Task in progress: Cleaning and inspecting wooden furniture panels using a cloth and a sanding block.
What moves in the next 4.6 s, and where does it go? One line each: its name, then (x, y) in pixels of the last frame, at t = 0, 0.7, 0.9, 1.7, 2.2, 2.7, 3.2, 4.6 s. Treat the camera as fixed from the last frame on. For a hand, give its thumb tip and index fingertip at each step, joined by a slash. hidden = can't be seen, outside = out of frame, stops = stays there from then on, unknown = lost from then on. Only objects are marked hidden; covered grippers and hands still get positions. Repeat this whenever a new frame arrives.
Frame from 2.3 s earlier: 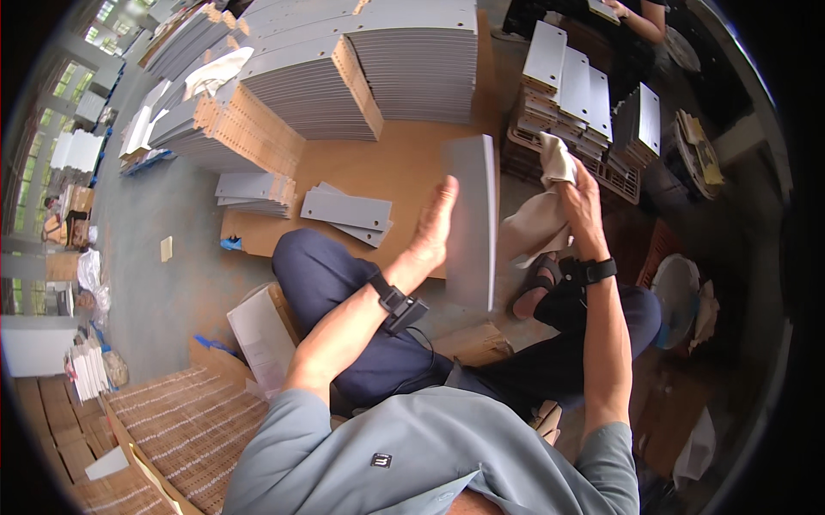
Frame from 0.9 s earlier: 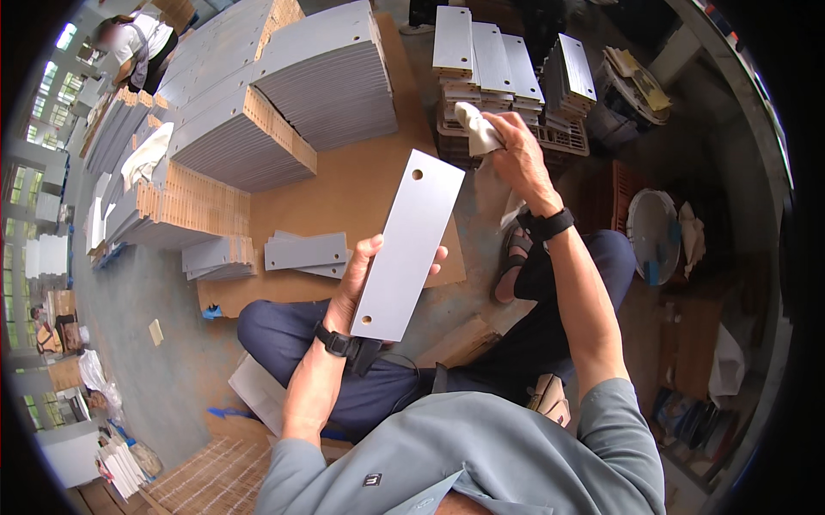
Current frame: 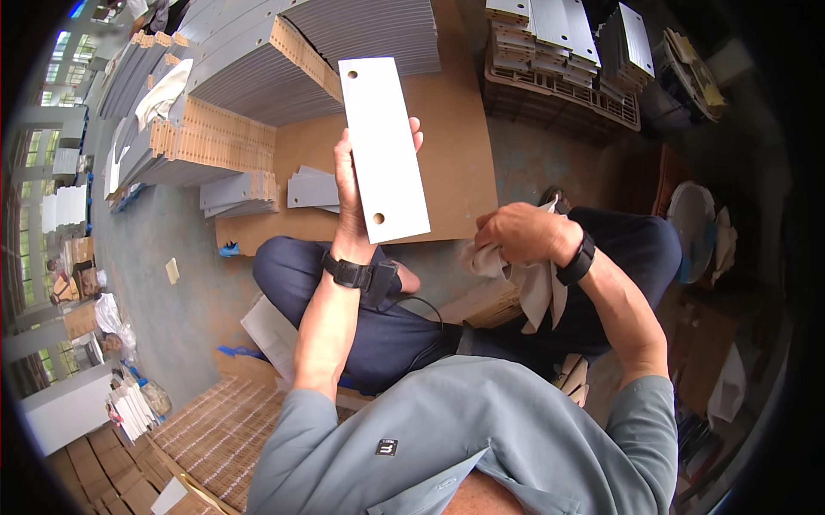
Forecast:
white cloth: (516, 277) (471, 174) (467, 161) (483, 167) (478, 166) (458, 149) (458, 149) hidden
grey panel with two holes: (384, 149) (383, 152) (389, 150) (375, 151) (362, 177) (341, 203) (349, 190) (227, 507)
pair of grey panels: (313, 191) (313, 191) (313, 191) (313, 191) (313, 191) (313, 191) (309, 196) (237, 498)
left hand: (350, 129)/(396, 113) (349, 131)/(397, 117) (355, 131)/(406, 122) (347, 140)/(377, 124) (338, 170)/(343, 168) (328, 208)/(327, 212) (338, 205)/(337, 218) outside/(219, 506)
right hand: (509, 251)/(479, 249) (491, 172)/(466, 146) (487, 164)/(459, 132) (504, 180)/(477, 159) (476, 149)/(450, 131) (402, 159)/(386, 138) (347, 205)/(358, 183) (312, 176)/(314, 170)

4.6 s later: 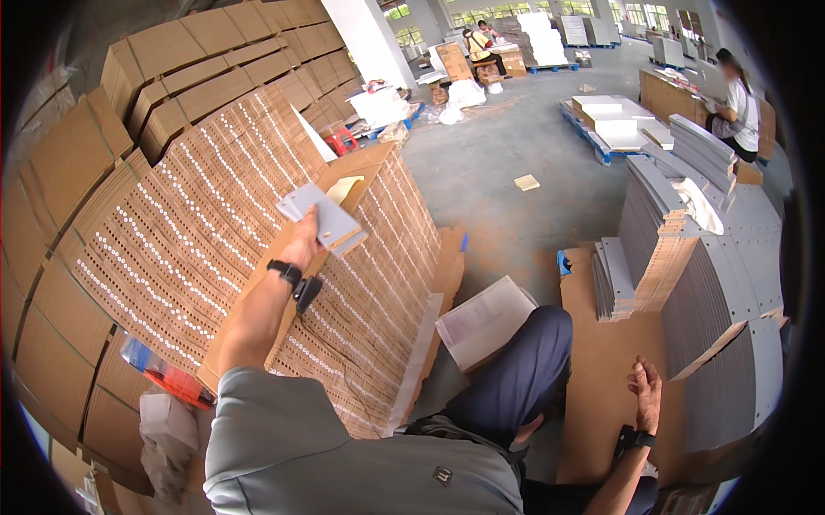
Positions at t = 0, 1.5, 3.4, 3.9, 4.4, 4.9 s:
white cloth: hidden (620, 473) (725, 416) (625, 439) (617, 486) (685, 424)
grey panel with two holes: (616, 270) (609, 275) (630, 451) (659, 392) (657, 375) (648, 428)
left hand: (313, 202)/(322, 207) (615, 295)/(604, 299) (652, 415)/(641, 460) (668, 366)/(674, 401) (668, 347)/(665, 362) (652, 417)/(651, 443)
right hand: (638, 366)/(637, 361) (605, 476)/(631, 484) (710, 420)/(725, 415) (610, 441)/(623, 430) (605, 481)/(621, 467) (672, 413)/(691, 409)

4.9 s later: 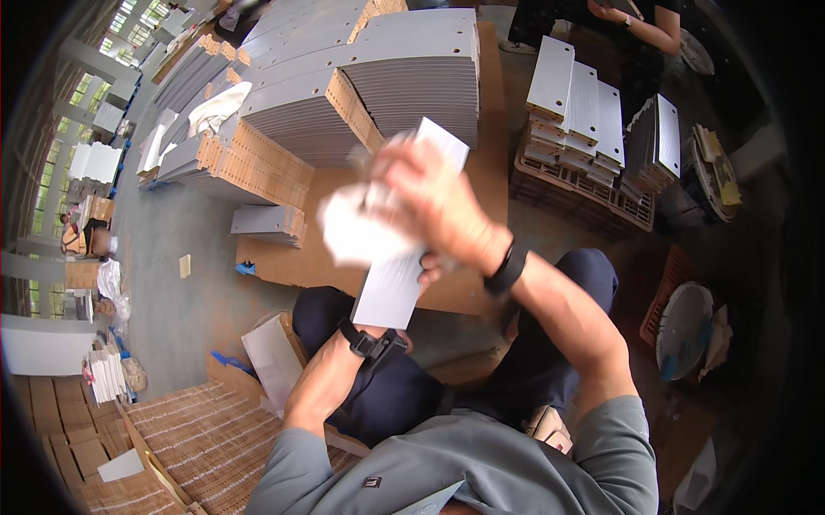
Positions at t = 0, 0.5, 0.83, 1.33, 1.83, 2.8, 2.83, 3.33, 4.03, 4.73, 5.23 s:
white cloth: (363, 225) (462, 113) (376, 283) (407, 269) (434, 156) (484, 127) (480, 127) (438, 156) (420, 183) (433, 198) (435, 193)
grey panel with two holes: (407, 229) (395, 210) (371, 194) (345, 209) (343, 209) (332, 223) (288, 230) (145, 489) (196, 504) stops
grey panel with two holes: (262, 219) (262, 219) (262, 219) (262, 219) (262, 219) (262, 219) (262, 219) (262, 219) (262, 219) (278, 209) (277, 222)
left hand: (388, 230)/(423, 229) (400, 207)/(421, 215) (366, 193)/(390, 196) (303, 188)/(358, 165) (297, 195)/(352, 163) (288, 213)/(331, 212) (246, 225)/(283, 224) (120, 467)/(129, 489) (171, 373)/(160, 359) (292, 208)/(289, 223) (280, 232)/(285, 230)
right hand: (379, 211)/(381, 182) (474, 100)/(486, 80) (392, 275)/(393, 258) (415, 269)/(417, 245) (437, 145)/(455, 137) (486, 110)/(491, 96) (477, 114)/(484, 97) (429, 142)/(437, 118) (408, 170)/(414, 152) (433, 185)/(439, 168) (433, 181)/(440, 164)

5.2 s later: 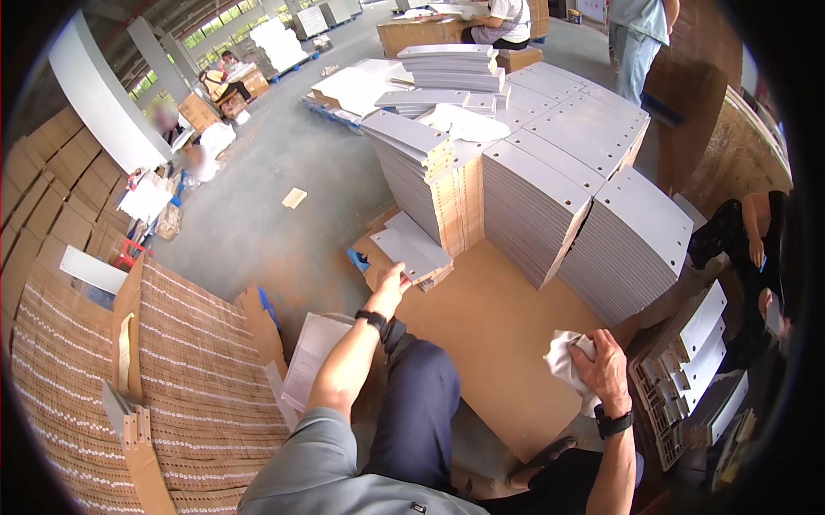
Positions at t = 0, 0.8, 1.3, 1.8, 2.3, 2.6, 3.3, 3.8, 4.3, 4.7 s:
white cloth: (569, 360) (561, 405) (558, 399) (624, 325) (659, 342) (651, 346) (511, 442) (548, 431) (553, 385) (556, 414)
grey panel with two holes: (406, 252) (559, 317) (524, 342) (542, 398) (532, 389) (533, 390) (508, 343) (501, 325) (529, 321) (511, 328)
left hand: (403, 263)/(407, 264) (534, 357)/(536, 343) (505, 327)/(543, 338) (522, 379)/(548, 405) (509, 365)/(540, 393) (512, 366)/(543, 391) (489, 324)/(526, 334) (477, 314)/(493, 308) (508, 337)/(518, 322) (490, 320)/(503, 311)
right hand: (576, 351)/(588, 341) (566, 385)/(560, 374) (560, 396)/(566, 378) (632, 322)/(643, 314) (683, 332)/(683, 322) (673, 338)/(678, 325) (479, 458)/(478, 445) (556, 425)/(561, 407) (529, 387)/(532, 381) (560, 410)/(570, 397)

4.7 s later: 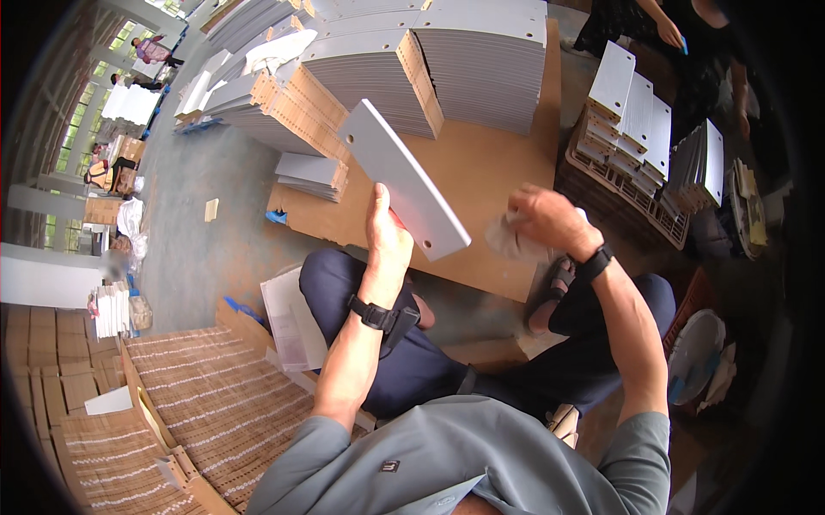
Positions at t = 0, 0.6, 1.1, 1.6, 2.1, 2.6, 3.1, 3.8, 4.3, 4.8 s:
white cloth: (513, 237) (507, 113) (514, 105) (463, 183) (456, 225) (533, 278) (533, 250) (485, 211) (453, 164) (513, 132)
grey panel with two holes: (405, 180) (461, 234) (436, 219) (488, 236) (464, 220) (421, 190) (406, 185) (385, 210) (440, 229) (436, 229)
left hand: (378, 184)/(392, 171) (459, 223)/(498, 210) (441, 210)/(479, 203) (475, 211)/(480, 201) (451, 222)/(451, 203) (411, 200)/(411, 180) (391, 190)/(392, 174) (343, 191)/(396, 168) (404, 198)/(453, 191) (403, 196)/(460, 193)
right hand: (514, 231)/(515, 213) (512, 108)/(523, 103) (539, 94)/(544, 84) (475, 178)/(474, 160) (470, 230)/(465, 212) (518, 279)/(512, 264) (528, 239)/(528, 223) (500, 220)/(499, 197) (474, 160)/(480, 148) (525, 122)/(538, 118)

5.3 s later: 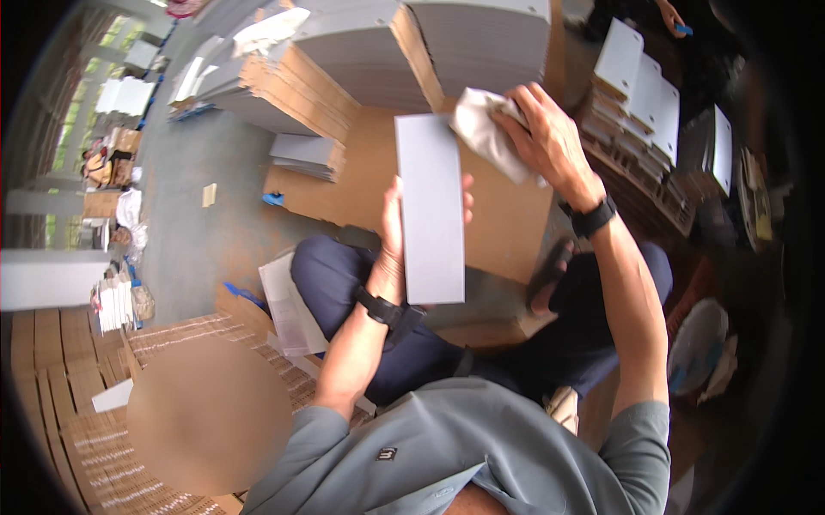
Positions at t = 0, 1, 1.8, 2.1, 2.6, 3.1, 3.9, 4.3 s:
white cloth: (490, 129) (503, 274) (461, 243) (436, 254) (475, 251) (500, 251) (428, 206) (479, 217)
grey panel with two holes: (432, 209) (311, 177) (145, 431) hidden hidden hidden hidden hidden
grey panel with two holes: (302, 149) (302, 149) (302, 149) (302, 149) (302, 149) (309, 149) (399, 149) (453, 173)
left hand: (397, 175)/(455, 170) (323, 152)/(269, 153) (117, 405)/(130, 419) (163, 468)/(157, 465) (298, 194)/(297, 200) (354, 146)/(317, 168) (407, 257)/(345, 186) (407, 182)/(450, 183)
right hand: (505, 119)/(516, 109) (489, 276)/(479, 258) (456, 237)/(454, 220) (427, 248)/(420, 230) (468, 241)/(467, 223) (499, 242)/(498, 227) (414, 179)/(410, 167) (472, 181)/(459, 178)

